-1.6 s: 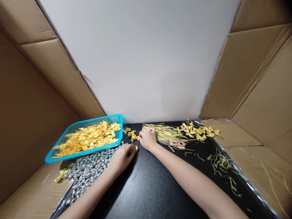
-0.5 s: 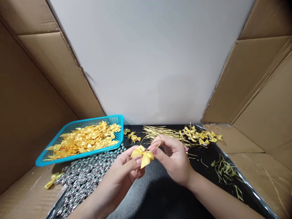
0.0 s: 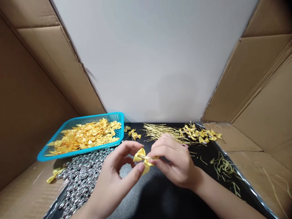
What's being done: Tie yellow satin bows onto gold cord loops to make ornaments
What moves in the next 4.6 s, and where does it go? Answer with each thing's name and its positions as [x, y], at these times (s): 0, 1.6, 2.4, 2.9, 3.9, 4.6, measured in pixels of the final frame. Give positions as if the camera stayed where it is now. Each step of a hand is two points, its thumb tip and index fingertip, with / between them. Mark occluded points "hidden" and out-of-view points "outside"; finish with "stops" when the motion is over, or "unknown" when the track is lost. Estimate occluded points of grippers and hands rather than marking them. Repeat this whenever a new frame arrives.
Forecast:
yellow satin bow with gold loop: [143, 159] [138, 140] stops
yellow satin bow with gold loop: [127, 129] [131, 118] [123, 150] [124, 154] [121, 152] [155, 143]
right hand: [151, 161]/[148, 162] [128, 114]/[128, 113] [128, 134]/[124, 137] [129, 140]/[125, 142] [131, 148]/[132, 151] [154, 134]/[158, 141]

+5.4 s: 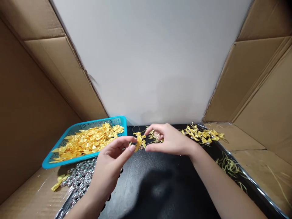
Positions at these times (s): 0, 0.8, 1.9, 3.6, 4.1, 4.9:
yellow satin bow with gold loop: [139, 142] [140, 153] [142, 141] [143, 145] stops
yellow satin bow with gold loop: [157, 138] [153, 164] [205, 130] hidden hidden hidden
left hand: [136, 144]/[135, 141] [125, 161]/[127, 150] [143, 146]/[140, 137] [108, 179]/[113, 176] [100, 136]/[101, 131] [149, 163]/[148, 167]
right hand: [145, 150]/[146, 138] [140, 148]/[143, 154] [201, 119]/[201, 117] [226, 100]/[225, 97] unknown

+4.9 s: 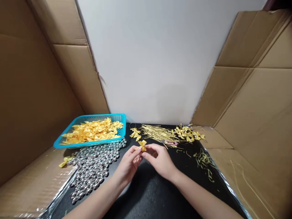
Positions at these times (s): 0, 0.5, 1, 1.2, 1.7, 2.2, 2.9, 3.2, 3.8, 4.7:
yellow satin bow: [142, 145] [150, 159] [148, 162] [149, 164] [150, 163] [151, 163] [150, 170] [152, 169] [150, 167] [149, 167]
left hand: [142, 148]/[140, 152] [141, 156]/[142, 153] [148, 163]/[147, 156] [148, 163]/[147, 163] [148, 163]/[149, 165] [149, 163]/[149, 164] [149, 164]/[150, 161] [152, 167]/[152, 159] [151, 167]/[150, 165] [149, 165]/[149, 165]
right hand: [142, 152]/[140, 149] [154, 162]/[149, 161] [149, 166]/[149, 162] [150, 164]/[148, 165] [151, 160]/[150, 161] [156, 153]/[153, 154] [153, 165]/[153, 168] [153, 163]/[152, 166] [153, 170]/[155, 167] [151, 169]/[154, 170]

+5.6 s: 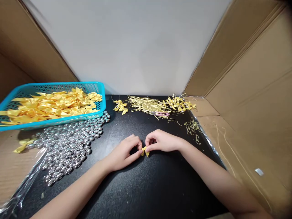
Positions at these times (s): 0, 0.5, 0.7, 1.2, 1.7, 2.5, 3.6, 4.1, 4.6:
yellow satin bow: [145, 151] [143, 148] [142, 141] [141, 140] [140, 144] [140, 142] stops
left hand: [143, 150]/[140, 153] [143, 150]/[143, 149] [140, 142]/[140, 143] [140, 141]/[141, 136] [142, 145]/[144, 141] [141, 142]/[142, 137] [141, 143]/[137, 138] [142, 142]/[136, 139] [141, 141]/[137, 142]
right hand: [144, 152]/[148, 151] [146, 153]/[148, 149] [143, 149]/[143, 140] [139, 149]/[140, 137] [143, 152]/[138, 141] [140, 148]/[138, 138] [164, 127]/[164, 125] [207, 121]/[208, 117] [206, 124]/[206, 120]

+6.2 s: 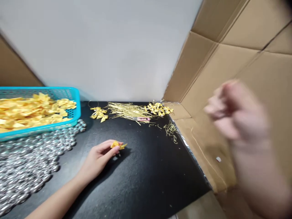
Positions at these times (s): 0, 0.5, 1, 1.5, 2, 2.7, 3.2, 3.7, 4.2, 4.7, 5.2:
yellow satin bow: [118, 146] [119, 147] [122, 150] [124, 151] [124, 150] [125, 150] [125, 152] [122, 156] [125, 154] stops
left hand: [121, 148]/[121, 150] [121, 148]/[117, 147] [123, 148]/[119, 151] [125, 152]/[119, 155] [125, 152]/[120, 153] [124, 153]/[120, 154] [121, 157]/[122, 159] [120, 164]/[121, 163] [118, 161]/[122, 159] [120, 158]/[122, 161] [121, 158]/[121, 163]
right hand: [200, 96]/[190, 111] [130, 148]/[130, 152] [128, 154]/[127, 160] [125, 153]/[126, 161] [126, 153]/[128, 161] [126, 153]/[128, 161] [127, 153]/[128, 161] [127, 158]/[127, 165] stops

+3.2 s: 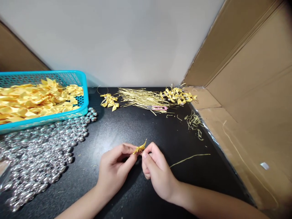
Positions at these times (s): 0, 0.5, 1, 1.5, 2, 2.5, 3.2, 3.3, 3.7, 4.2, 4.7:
left hand: [136, 154]/[138, 158] [136, 163]/[137, 164] [133, 158]/[138, 159] [135, 158]/[138, 162] [137, 157]/[137, 163] [136, 158]/[137, 164] [137, 158]/[139, 163] [137, 157]/[139, 163] [137, 160]/[140, 165] [139, 161]/[142, 167] [140, 163]/[144, 167]
right hand: [143, 151]/[144, 159] [143, 158]/[144, 164] [145, 157]/[144, 164] stops

